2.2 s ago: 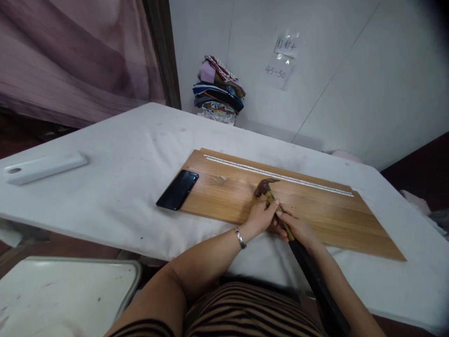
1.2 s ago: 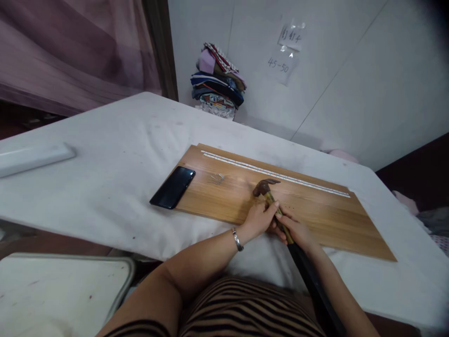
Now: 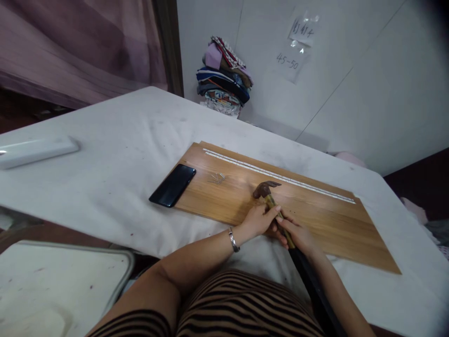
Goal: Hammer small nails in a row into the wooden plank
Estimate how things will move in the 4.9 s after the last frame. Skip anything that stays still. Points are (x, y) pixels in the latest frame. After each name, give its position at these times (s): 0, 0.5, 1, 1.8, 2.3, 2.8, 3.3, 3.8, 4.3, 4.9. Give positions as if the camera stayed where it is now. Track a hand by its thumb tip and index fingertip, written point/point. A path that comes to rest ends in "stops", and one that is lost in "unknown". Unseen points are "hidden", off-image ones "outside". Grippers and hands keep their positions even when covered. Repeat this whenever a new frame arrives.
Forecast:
right hand: (276, 217)/(273, 221) (276, 218)/(271, 216) stops

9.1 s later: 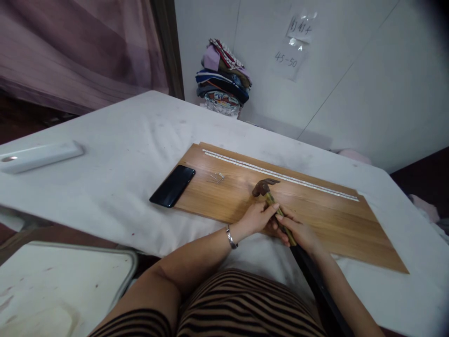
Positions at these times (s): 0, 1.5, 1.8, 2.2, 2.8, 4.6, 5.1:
claw hammer with yellow and black handle: (293, 244) (293, 245) (293, 245) (292, 244) (309, 239) (304, 231) (303, 229)
left hand: (279, 205)/(275, 218) (279, 204)/(275, 217) (279, 205)/(276, 218) (279, 204)/(276, 216) (261, 190)/(261, 196) (211, 176)/(207, 177) (211, 176)/(208, 177)
right hand: (275, 216)/(270, 213) (275, 216)/(271, 213) (276, 216)/(271, 213) (276, 215)/(270, 211) (299, 209)/(291, 207) (299, 204)/(291, 196) (297, 203)/(291, 195)

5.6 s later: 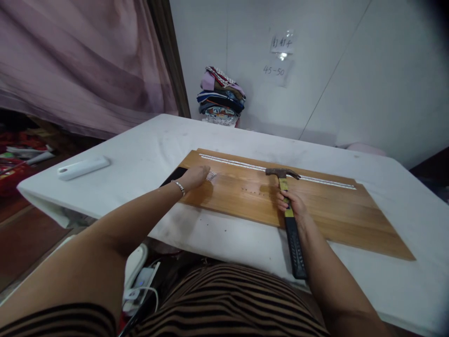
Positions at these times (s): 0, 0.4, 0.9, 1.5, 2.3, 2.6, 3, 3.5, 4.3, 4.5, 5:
claw hammer with yellow and black handle: (289, 216) (289, 216) (289, 215) (288, 216) (288, 216) (288, 216) (285, 220) (282, 227) (278, 229) stops
small metal nail: (210, 169) (240, 185) (246, 186) (249, 186) (246, 189) stops
left hand: (207, 174)/(206, 177) (236, 183)/(238, 185) (242, 188)/(244, 188) (243, 188)/(247, 188) (245, 190)/(246, 187) (245, 189)/(246, 190) stops
right hand: (281, 192)/(278, 187) (281, 192)/(279, 188) (280, 192)/(278, 187) (280, 192)/(276, 187) (279, 192)/(276, 187) (279, 193)/(276, 187) (274, 195)/(272, 189) (269, 199)/(268, 198) (265, 202)/(258, 192) stops

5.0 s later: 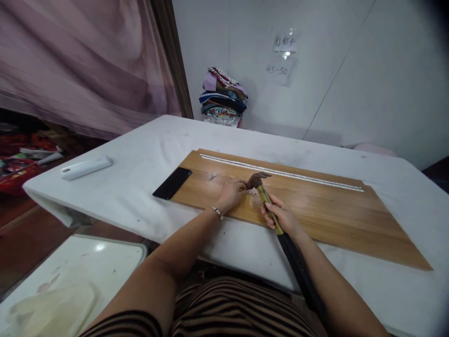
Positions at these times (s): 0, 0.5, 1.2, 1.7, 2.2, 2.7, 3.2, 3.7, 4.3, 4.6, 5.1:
left hand: (247, 190)/(248, 192) (247, 190)/(248, 193) (248, 190)/(248, 193) (247, 191)/(249, 193) (247, 191)/(248, 193) (248, 191)/(249, 193) (248, 191)/(249, 193) (248, 191)/(249, 193) (233, 179)/(234, 180) (252, 194)/(245, 204) (262, 199)/(263, 211)

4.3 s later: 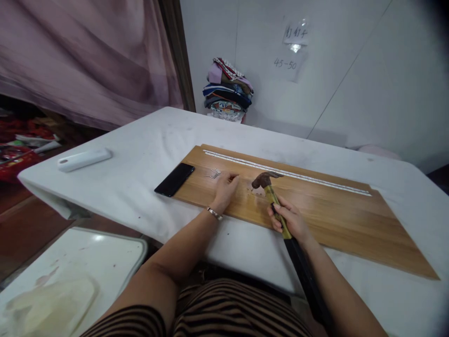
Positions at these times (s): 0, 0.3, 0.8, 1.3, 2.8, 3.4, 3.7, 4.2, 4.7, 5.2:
claw hammer with yellow and black handle: (288, 238) (287, 237) (282, 241) (280, 241) (278, 238) stops
left hand: (237, 177)/(239, 178) (258, 194)/(250, 204) (269, 200)/(268, 212) (268, 202)/(268, 211) (268, 200)/(267, 209) stops
right hand: (273, 206)/(267, 196) (273, 204)/(267, 194) (267, 206)/(263, 199) (266, 206)/(263, 201) (264, 203)/(263, 199) stops

